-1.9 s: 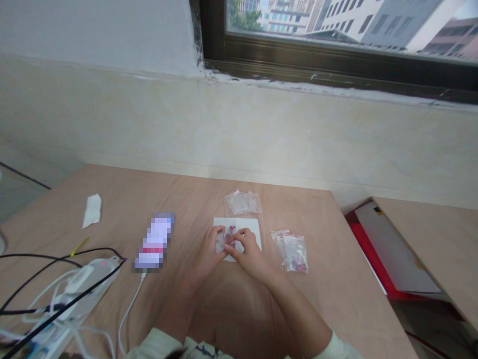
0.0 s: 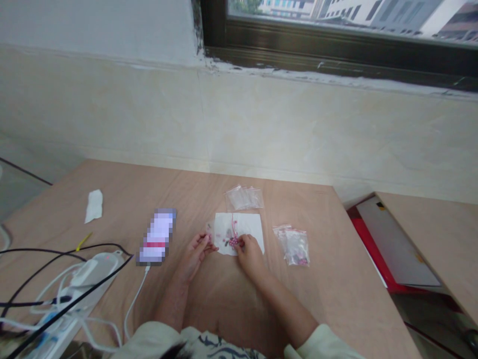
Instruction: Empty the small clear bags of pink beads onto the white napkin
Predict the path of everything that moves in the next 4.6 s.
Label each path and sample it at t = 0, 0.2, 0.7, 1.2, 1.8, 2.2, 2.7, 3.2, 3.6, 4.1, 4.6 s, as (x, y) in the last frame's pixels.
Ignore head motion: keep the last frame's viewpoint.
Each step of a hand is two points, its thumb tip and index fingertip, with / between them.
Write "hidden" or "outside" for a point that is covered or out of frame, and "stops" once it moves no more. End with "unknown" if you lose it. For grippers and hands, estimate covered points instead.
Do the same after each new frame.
small clear zip bag: (223, 233) (223, 233) (231, 235) (236, 239) (242, 246) (243, 248) (242, 250) (246, 255) (295, 247) stops
left hand: (211, 238)/(210, 236) (212, 238)/(212, 237) (219, 239)/(219, 239) (225, 245)/(225, 240) (234, 245)/(236, 247) (238, 247)/(239, 250) (237, 245)/(237, 252) (235, 240)/(239, 244) (223, 236)/(227, 241) stops
right hand: (238, 245)/(237, 244) (238, 243)/(236, 244) (244, 232)/(243, 232) (250, 238)/(241, 237) (253, 244)/(254, 247) (248, 246)/(248, 250) (250, 246)/(252, 250) (257, 249)/(256, 257) (303, 236)/(311, 232) (242, 206)/(237, 204) (243, 212)/(240, 211)

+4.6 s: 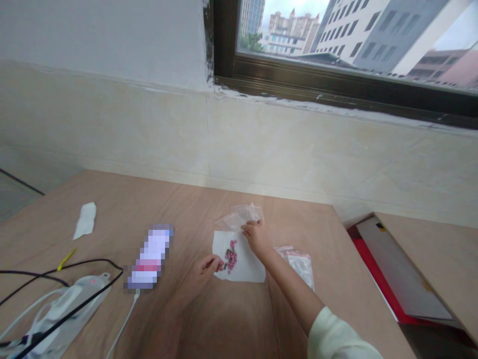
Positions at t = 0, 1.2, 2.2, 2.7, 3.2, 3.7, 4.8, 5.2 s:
small clear zip bag: (243, 218) (241, 282) (229, 274) (218, 268) stops
left hand: (220, 259)/(224, 267) (244, 295)/(237, 301) (231, 291)/(231, 264) (217, 282)/(217, 260) (219, 280)/(220, 260) (222, 277)/(222, 259) (217, 278)/(217, 259) (218, 280)/(218, 260)
right hand: (244, 230)/(241, 230) (244, 289)/(247, 300) (242, 271)/(242, 279) (232, 272)/(231, 272) (238, 260)/(238, 259) (232, 265)/(231, 265) (236, 305)/(234, 303) (242, 320)/(242, 323)

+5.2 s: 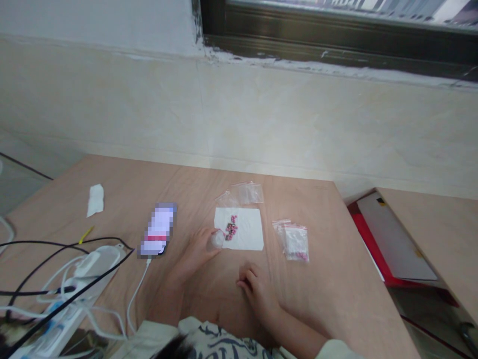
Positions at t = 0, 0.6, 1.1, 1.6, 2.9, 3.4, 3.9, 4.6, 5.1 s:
right hand: (241, 279)/(241, 282) (236, 234)/(235, 233) (237, 234)/(235, 233) (236, 230)/(234, 228) (234, 232)/(232, 230) (233, 232)/(231, 229) (228, 230)/(228, 229) (234, 226)/(232, 225) (228, 230)/(227, 230)

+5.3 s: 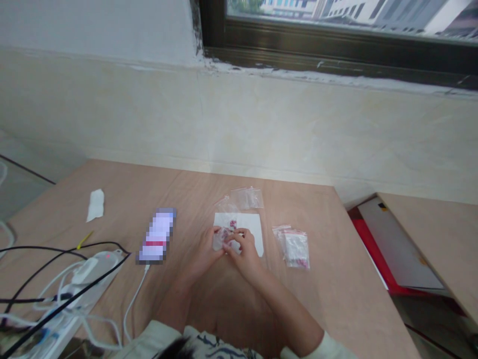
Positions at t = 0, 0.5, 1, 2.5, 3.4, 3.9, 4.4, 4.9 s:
small clear zip bag: (221, 239) (232, 252) (234, 250) (296, 247) stops
small clear zip bag: (224, 203) (224, 203) (224, 203) (224, 203) (234, 256) (234, 256) (234, 252) (227, 256)
left hand: (227, 246)/(222, 230) (225, 243)/(227, 243) (229, 246)/(230, 247) (219, 205)/(220, 202) (239, 267)/(232, 271) (235, 263)/(234, 273) (221, 254)/(221, 259) (227, 267)/(232, 243)
right hand: (226, 243)/(225, 241) (246, 242)/(247, 245) (243, 245)/(243, 249) (301, 245)/(306, 240) (236, 260)/(236, 269) (235, 261)/(234, 270) (245, 260)/(246, 264) (238, 254)/(240, 260)

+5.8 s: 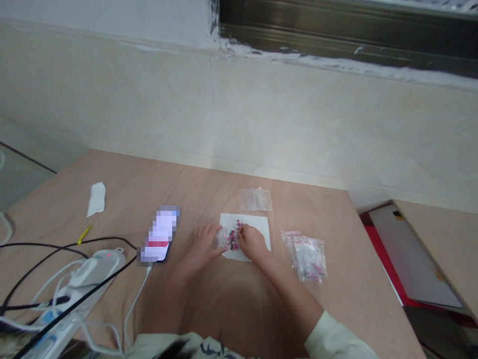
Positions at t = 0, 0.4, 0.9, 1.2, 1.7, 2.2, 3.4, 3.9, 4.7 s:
small clear zip bag: (223, 237) (224, 236) (226, 238) (225, 237) (225, 236) (225, 235) (219, 228) stops
left hand: (226, 247)/(224, 230) (229, 245)/(226, 227) (232, 246)/(228, 229) (230, 246)/(226, 229) (232, 245)/(227, 228) (230, 243)/(226, 226) (212, 228)/(209, 226) stops
right hand: (239, 233)/(238, 233) (242, 233)/(244, 230) (237, 233)/(237, 233) (244, 229)/(244, 226) (240, 228)/(239, 225) (242, 227)/(240, 226) (240, 221)/(239, 220) (241, 221)/(239, 222) (241, 223)/(240, 225)

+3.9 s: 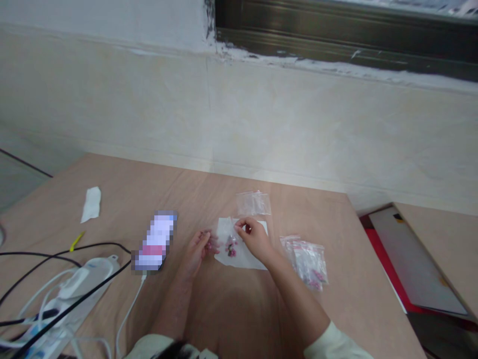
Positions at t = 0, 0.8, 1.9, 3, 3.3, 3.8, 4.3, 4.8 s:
small clear zip bag: (220, 237) (219, 234) (225, 237) (230, 246) (227, 240) (220, 238) (227, 242) (226, 239)
left hand: (212, 234)/(211, 232) (209, 232)/(209, 231) (212, 234)/(216, 231) (225, 240)/(224, 236) (218, 240)/(217, 236) (212, 237)/(210, 236) (219, 239)/(219, 235) (214, 235)/(217, 234)
right hand: (239, 227)/(237, 228) (240, 229)/(238, 231) (246, 231)/(245, 230) (241, 241)/(238, 242) (246, 235)/(242, 233) (241, 237)/(240, 237) (243, 233)/(239, 230) (240, 234)/(237, 233)

